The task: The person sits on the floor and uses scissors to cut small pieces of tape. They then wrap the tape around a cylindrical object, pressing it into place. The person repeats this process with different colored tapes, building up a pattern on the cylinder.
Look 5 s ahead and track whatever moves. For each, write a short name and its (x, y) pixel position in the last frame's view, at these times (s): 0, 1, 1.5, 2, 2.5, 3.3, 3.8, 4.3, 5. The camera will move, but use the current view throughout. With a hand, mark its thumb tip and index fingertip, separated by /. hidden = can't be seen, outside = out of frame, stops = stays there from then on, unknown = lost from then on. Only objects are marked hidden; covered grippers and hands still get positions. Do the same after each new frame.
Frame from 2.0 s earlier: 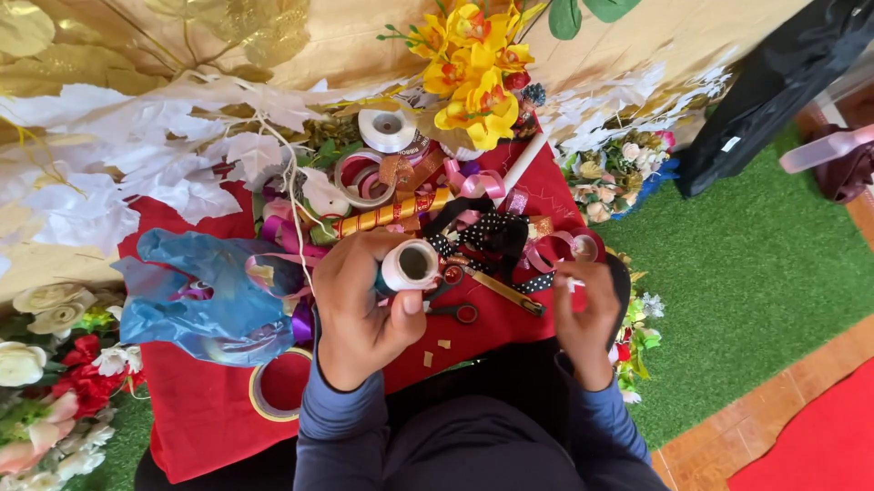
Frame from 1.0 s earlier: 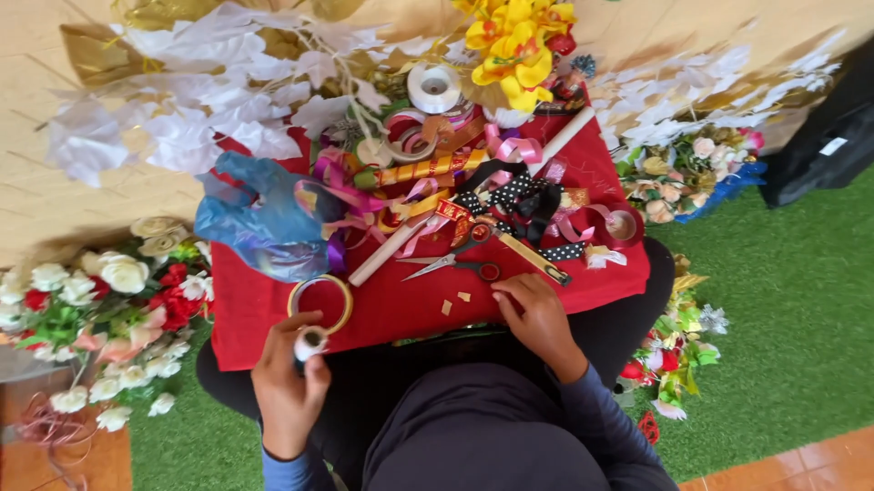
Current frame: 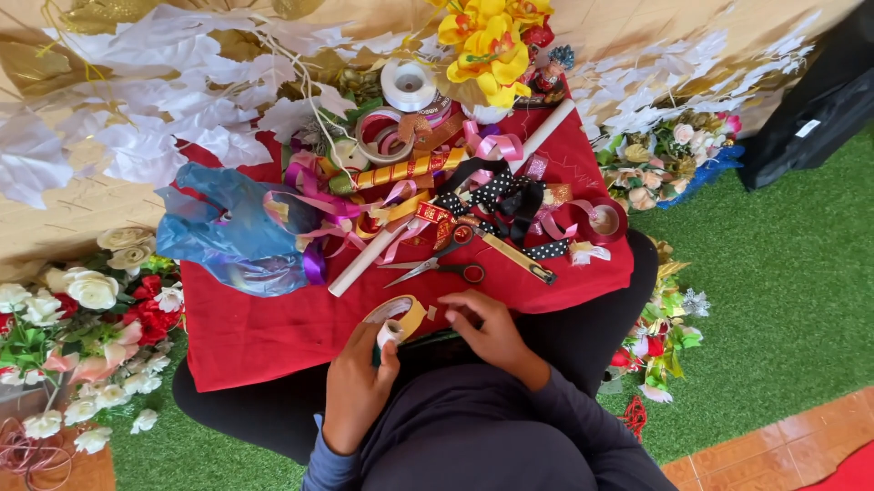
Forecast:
white tube wrapped in teal ribbon: (386, 337) (409, 332) (417, 332) (416, 332) (412, 329) (406, 326) (403, 309) (410, 314) (411, 316)
black-handled scissors: (436, 262) (436, 262) (436, 262) (436, 262) (401, 263) (430, 281) (486, 329) (469, 357) (455, 355)
left hand: (393, 341)/(398, 323) (420, 333)/(403, 333) (427, 334)/(403, 342) (425, 333)/(403, 341) (422, 331)/(403, 335) (416, 327)/(395, 332) (416, 312)/(390, 327) (421, 315)/(395, 333) (422, 318)/(396, 333)
right hand: (448, 313)/(439, 300) (441, 306)/(442, 310) (446, 301)/(449, 309) (467, 279)/(465, 270) (468, 273)/(446, 245) (497, 306)/(490, 280) (531, 364)/(522, 327) (515, 392)/(508, 361) (500, 381)/(489, 361)

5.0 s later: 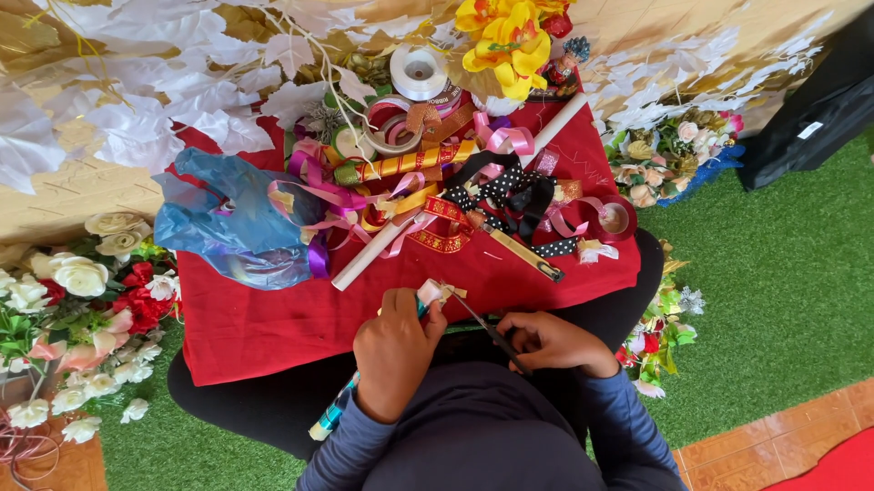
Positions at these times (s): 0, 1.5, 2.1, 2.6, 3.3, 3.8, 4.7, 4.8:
black-handled scissors: (492, 331) (481, 254) (498, 261) (499, 258) (494, 338) (483, 334) (469, 326) (469, 326)
right hand: (510, 365)/(499, 346) (449, 291)/(458, 272) (458, 295)/(471, 276) (458, 292)/(469, 275) (500, 389)/(505, 348) (484, 385)/(493, 348) (480, 366)/(469, 350) (478, 365)/(467, 348)

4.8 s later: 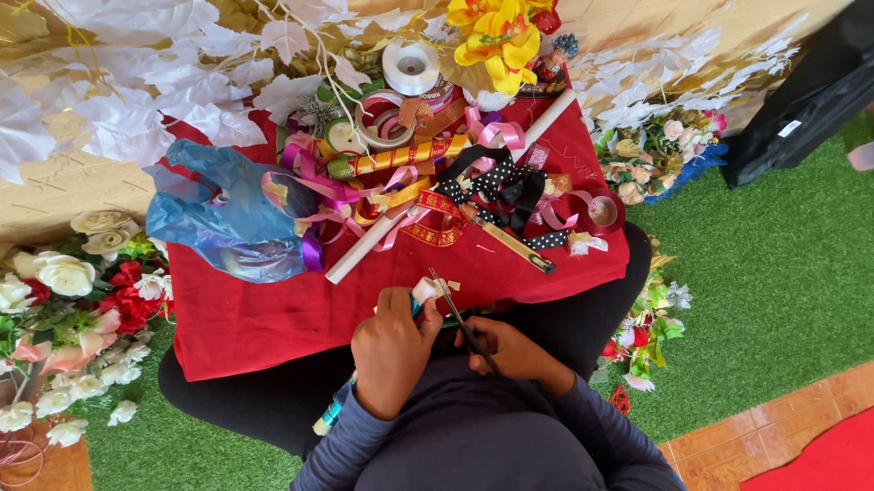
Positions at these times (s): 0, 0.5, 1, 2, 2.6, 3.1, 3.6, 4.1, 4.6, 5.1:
white tube wrapped in teal ribbon: (419, 297) (419, 298) (419, 298) (414, 300) (326, 333) (221, 347) (314, 328) (329, 320) (380, 283) (411, 207)
yellowish tape roll: hidden hidden hidden hidden (360, 322) (234, 324) (276, 327) (307, 335) stops
black-handled scissors: (462, 323) (460, 322) (460, 319) (497, 290) (501, 272) (489, 281) stops
small cut piece of yellowish tape: hidden hidden hidden (481, 254) (467, 253) hidden hidden hidden hidden (459, 284)
left hand: (430, 301)/(406, 308) (431, 301)/(406, 311) (430, 301)/(406, 310) (422, 304)/(402, 313) (331, 341)/(340, 329) (227, 342)/(227, 366) (322, 327)/(311, 346) (338, 323)/(330, 308) (392, 290)/(388, 271) (419, 223)/(426, 207)
right hand: (471, 362)/(459, 346) (474, 362)/(460, 347) (476, 362)/(463, 348) (490, 330)/(493, 304) (534, 292)/(517, 267) (541, 275)/(504, 257) (513, 268)/(503, 247) (464, 280)/(465, 272) (464, 281)/(465, 280) (466, 282)/(466, 282)

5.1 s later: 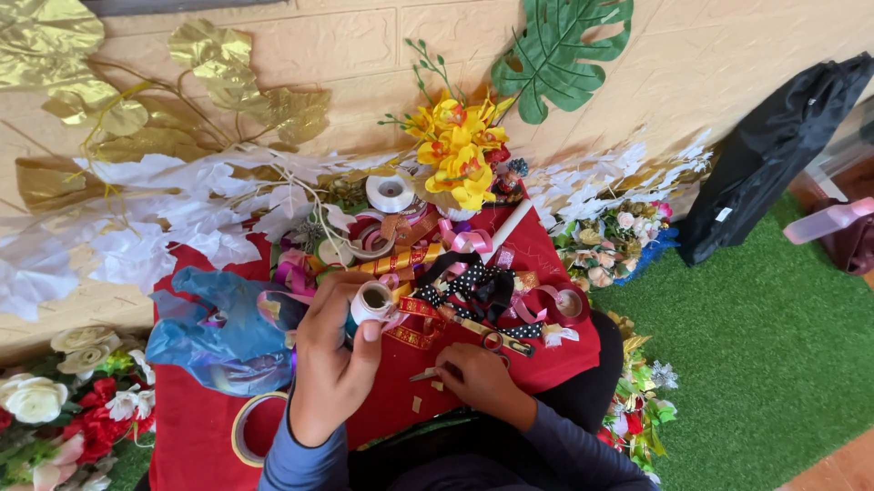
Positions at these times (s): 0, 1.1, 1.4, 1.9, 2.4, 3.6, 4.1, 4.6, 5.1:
white tube wrapped in teal ribbon: (367, 307) (429, 294) (439, 298) (441, 303) (445, 303) (442, 308) (436, 283) stops
small cut piece of yellowish tape: (432, 371) (496, 333) (497, 327) (497, 330) (504, 319) (480, 328) (457, 290) (464, 288) (449, 293)
left hand: (371, 321)/(383, 305) (438, 306)/(440, 288) (450, 310)/(447, 291) (449, 317)/(452, 300) (457, 317)/(454, 296) (455, 322)/(450, 295) (446, 297)/(436, 280) stops
right hand: (439, 369)/(438, 369) (500, 331)/(497, 322) (502, 325)/(499, 319) (503, 332)/(499, 317) (510, 316)/(508, 309) (492, 326)/(486, 314) (463, 284)/(467, 285) (473, 281)/(470, 280) (459, 285)/(458, 284)

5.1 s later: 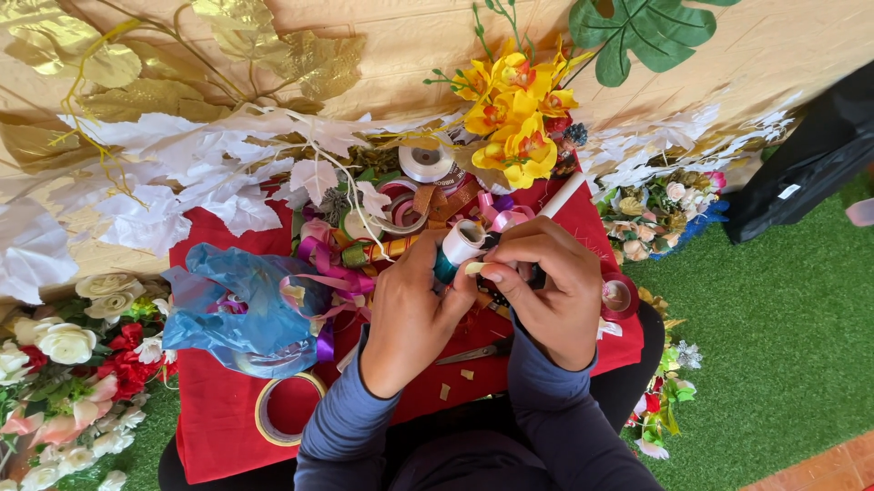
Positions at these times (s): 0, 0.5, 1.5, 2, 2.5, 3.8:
small cut piece of yellowish tape: (474, 267) (472, 266) (463, 259) (472, 263) hidden (502, 279)
left hand: (468, 269)/(456, 245) (468, 269)/(454, 245) (463, 263)/(447, 237) (463, 262)/(448, 235) (469, 271)/(452, 272) (468, 271)/(457, 243)
right hand: (486, 259)/(486, 258) (483, 258)/(486, 258) (467, 254)/(478, 256) (485, 256)/(487, 257) (584, 318)/(594, 324) (514, 274)/(517, 278)

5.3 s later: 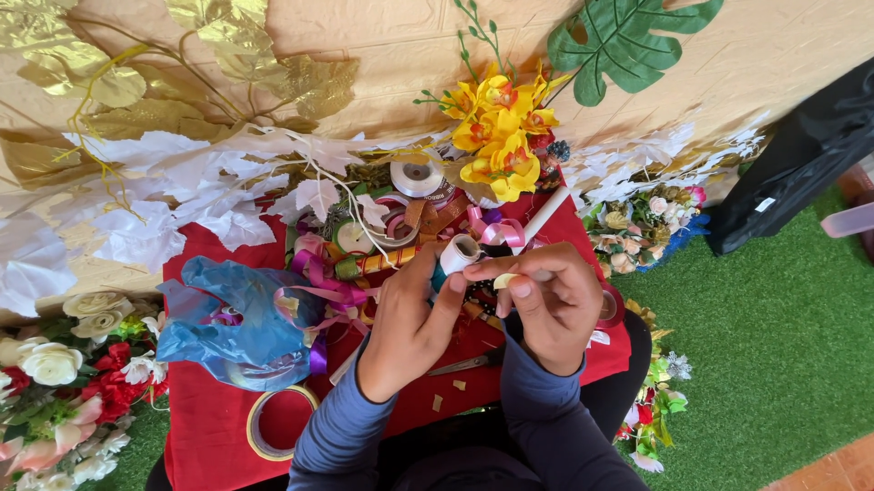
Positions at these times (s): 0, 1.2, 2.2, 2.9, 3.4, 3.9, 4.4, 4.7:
small cut piece of yellowish tape: (504, 281) (533, 310) (467, 285) (509, 313) (472, 284) (467, 279) (501, 292) (496, 330)
left hand: (451, 278)/(464, 266) (446, 280)/(452, 264) (460, 286)/(457, 262) (464, 284)/(458, 260) (466, 284)/(457, 256) (467, 287)/(456, 252) (463, 281)/(455, 255) (462, 281)/(452, 256)
right hand: (518, 274)/(514, 275) (552, 304)/(538, 297) (484, 276)/(481, 277) (519, 307)/(519, 302) (485, 278)/(488, 279) (482, 273)/(483, 272) (512, 286)/(515, 287) (499, 325)/(501, 318)

